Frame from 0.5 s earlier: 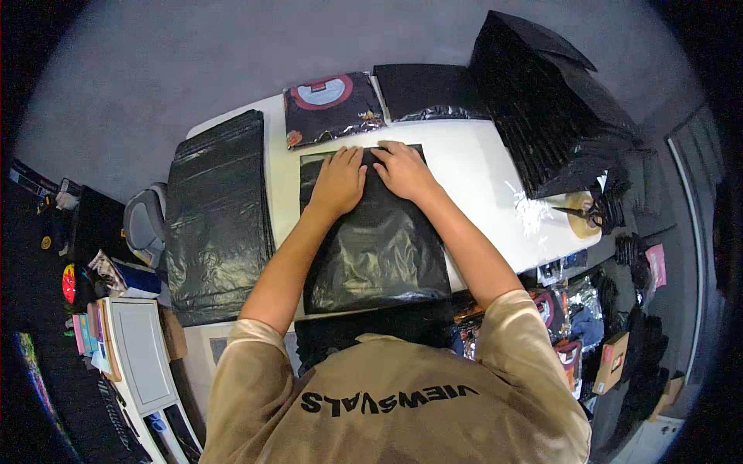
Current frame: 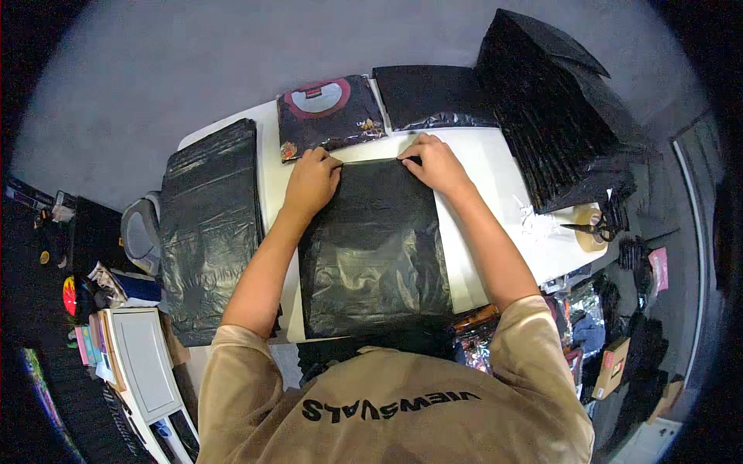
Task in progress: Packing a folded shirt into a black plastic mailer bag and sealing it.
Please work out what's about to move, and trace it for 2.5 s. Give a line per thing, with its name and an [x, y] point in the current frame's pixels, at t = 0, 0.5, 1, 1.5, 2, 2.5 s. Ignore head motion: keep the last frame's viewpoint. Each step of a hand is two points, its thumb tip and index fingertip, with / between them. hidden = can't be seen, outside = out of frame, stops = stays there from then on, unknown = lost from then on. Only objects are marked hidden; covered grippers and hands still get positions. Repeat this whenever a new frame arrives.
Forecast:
black plastic mailer bag: [374, 253] [375, 253] [375, 252] [373, 258] [371, 267] [374, 279]
left hand: [337, 171]/[337, 164] [360, 166]/[356, 157] [374, 159]/[370, 154] [288, 177]/[285, 170] [276, 201]/[273, 193] [292, 278]/[288, 272]
right hand: [407, 163]/[405, 156] [409, 166]/[412, 157] [391, 160]/[393, 154] [430, 163]/[433, 158] [449, 174]/[448, 168] [456, 251]/[457, 247]

